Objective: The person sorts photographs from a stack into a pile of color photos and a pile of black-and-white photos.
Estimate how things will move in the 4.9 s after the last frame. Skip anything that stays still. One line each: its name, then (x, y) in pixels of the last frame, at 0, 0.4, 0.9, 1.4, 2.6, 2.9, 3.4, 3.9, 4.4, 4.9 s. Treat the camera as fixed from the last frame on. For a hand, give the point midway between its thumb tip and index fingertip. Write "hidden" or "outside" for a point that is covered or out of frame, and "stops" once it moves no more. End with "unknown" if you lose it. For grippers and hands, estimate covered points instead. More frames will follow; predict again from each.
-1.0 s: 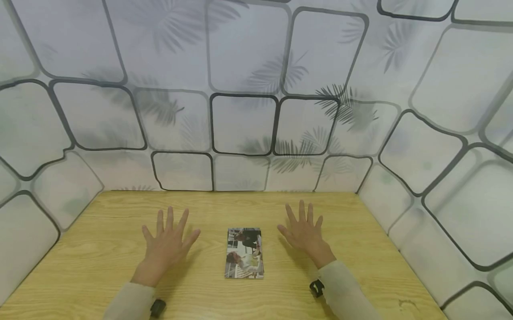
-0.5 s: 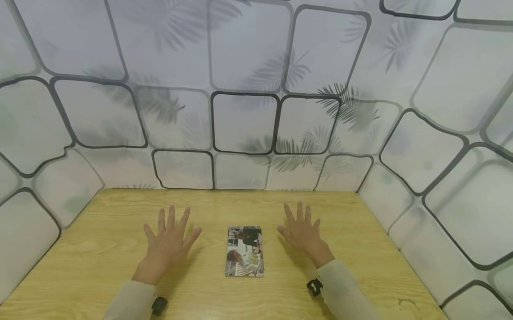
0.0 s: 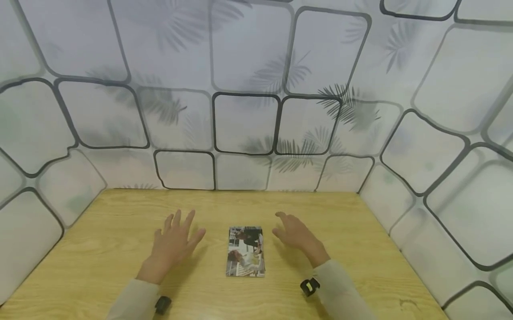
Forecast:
color photo of a person in white: (245, 252) (245, 252) (245, 252) (245, 252) (245, 252) (246, 252) (246, 251) (244, 249) (239, 245) (236, 240)
left hand: (200, 220) (206, 232) (220, 245) (225, 247) (232, 248) (234, 249) (232, 254) (230, 252) (223, 244) (220, 241)
right hand: (274, 222) (264, 231) (260, 238) (261, 240) (262, 241) (260, 241) (260, 241) (260, 240) (258, 238) (252, 232)

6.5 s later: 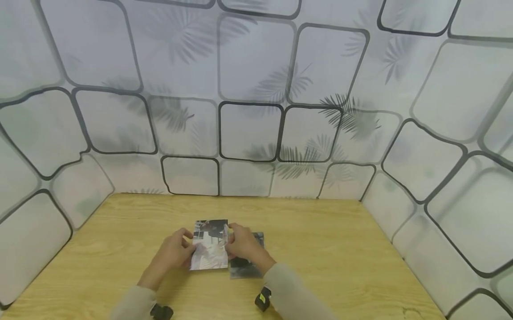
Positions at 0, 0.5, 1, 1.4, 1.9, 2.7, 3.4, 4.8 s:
color photo of a person in white: (210, 244) (198, 243) (187, 241) (182, 240) stops
left hand: (194, 243) (182, 241) (170, 239) (166, 237) (164, 233) (163, 233) (181, 230) (232, 244)
right hand: (229, 236) (218, 235) (206, 234) (202, 234) (200, 232) (197, 233) (208, 231) (263, 239)

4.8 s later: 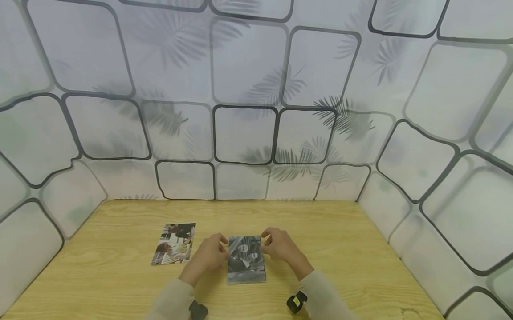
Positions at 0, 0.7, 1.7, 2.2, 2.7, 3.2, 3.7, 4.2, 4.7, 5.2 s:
black-and-white photo of two people: (246, 260) (244, 259) (240, 254) (243, 248) (252, 246) (275, 239) (292, 235) (306, 238) (311, 240) (315, 239)
left hand: (228, 249) (230, 252) (224, 244) (231, 237) (240, 239) (262, 236) (278, 234) (290, 237) (295, 239) (302, 241)
right hand: (260, 243) (258, 247) (260, 246) (258, 241) (264, 236) (286, 228) (303, 226) (317, 231) (323, 234) (327, 234)

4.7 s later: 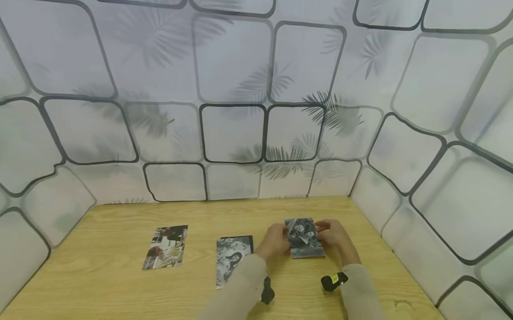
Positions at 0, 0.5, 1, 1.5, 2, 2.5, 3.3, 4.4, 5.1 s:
black-and-white photo of a dark-haired woman: (235, 260) (235, 260) (235, 260) (235, 260) (235, 260) (235, 260) (233, 259) (236, 249) (247, 247)
left hand: (288, 236) (295, 238) (292, 234) (271, 231) (248, 241) (226, 247) (220, 249) (223, 246) (235, 245)
right hand: (316, 230) (320, 231) (319, 228) (300, 223) (270, 233) (253, 243) (249, 247) (253, 244) (263, 240)

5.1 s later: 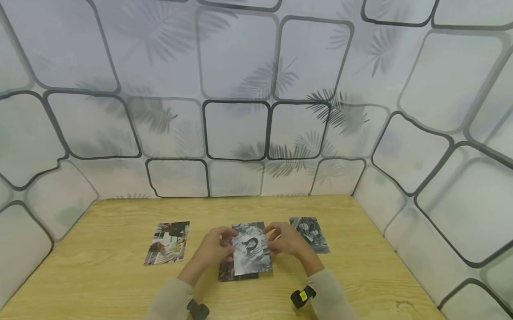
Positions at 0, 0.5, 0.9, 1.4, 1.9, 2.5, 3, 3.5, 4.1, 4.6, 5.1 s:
black-and-white photo of a dark-haired woman: (251, 248) (261, 245) (270, 241) (284, 235) (296, 233) (305, 232) (308, 233) stops
left hand: (236, 242) (246, 239) (255, 236) (270, 233) (282, 234) (289, 234) (295, 235) stops
right hand: (265, 239) (274, 235) (282, 232) (297, 228) (309, 226) (318, 227) stops

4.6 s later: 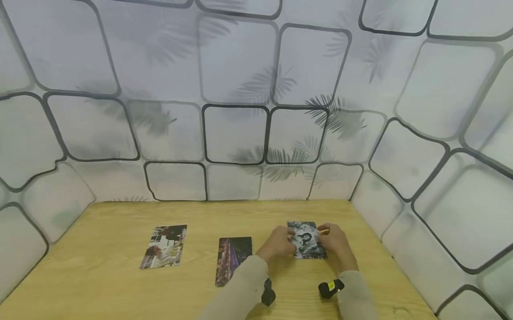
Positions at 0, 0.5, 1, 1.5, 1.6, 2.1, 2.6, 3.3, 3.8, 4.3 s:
left hand: (293, 241) (295, 241) (279, 232) (238, 236) (232, 238) (217, 247) (217, 251) (219, 254) (218, 250) (214, 249)
right hand: (318, 233) (319, 233) (304, 227) (275, 230) (268, 233) (250, 247) (250, 249) (249, 250) (247, 254) (243, 250)

